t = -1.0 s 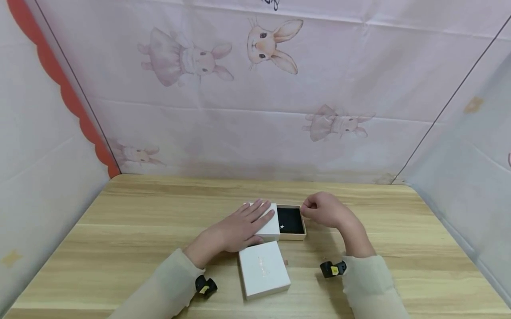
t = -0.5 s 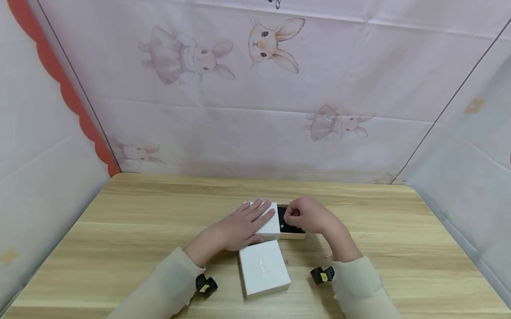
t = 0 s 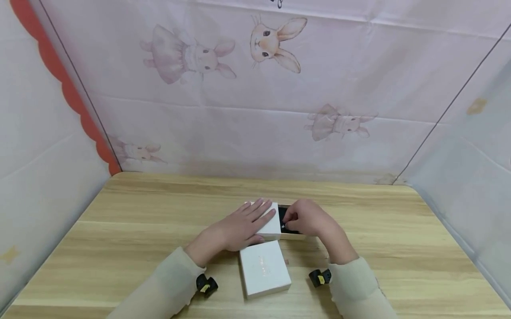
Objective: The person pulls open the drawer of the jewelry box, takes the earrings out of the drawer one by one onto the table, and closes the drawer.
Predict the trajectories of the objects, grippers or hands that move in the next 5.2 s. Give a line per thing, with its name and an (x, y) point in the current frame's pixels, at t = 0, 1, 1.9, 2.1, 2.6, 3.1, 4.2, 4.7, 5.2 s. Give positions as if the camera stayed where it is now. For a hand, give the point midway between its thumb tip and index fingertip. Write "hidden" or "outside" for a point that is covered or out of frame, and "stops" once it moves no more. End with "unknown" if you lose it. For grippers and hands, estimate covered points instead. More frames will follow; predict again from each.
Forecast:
small silver earring: (283, 226) hidden (283, 227) (283, 226) (284, 224) (287, 221) (304, 214) (307, 216) (312, 218)
right hand: (282, 224) (284, 225) (284, 226) (284, 226) (284, 225) (287, 221) (304, 215) (308, 217) (316, 218)

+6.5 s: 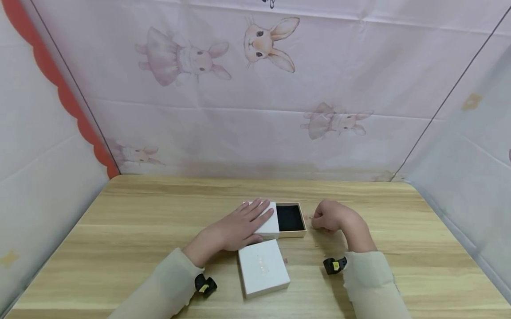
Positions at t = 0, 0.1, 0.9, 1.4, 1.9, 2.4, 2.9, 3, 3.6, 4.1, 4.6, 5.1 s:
right hand: (318, 224) (317, 224) (301, 215) (302, 219) (306, 223) (305, 222) (303, 223) (303, 223) (303, 223) stops

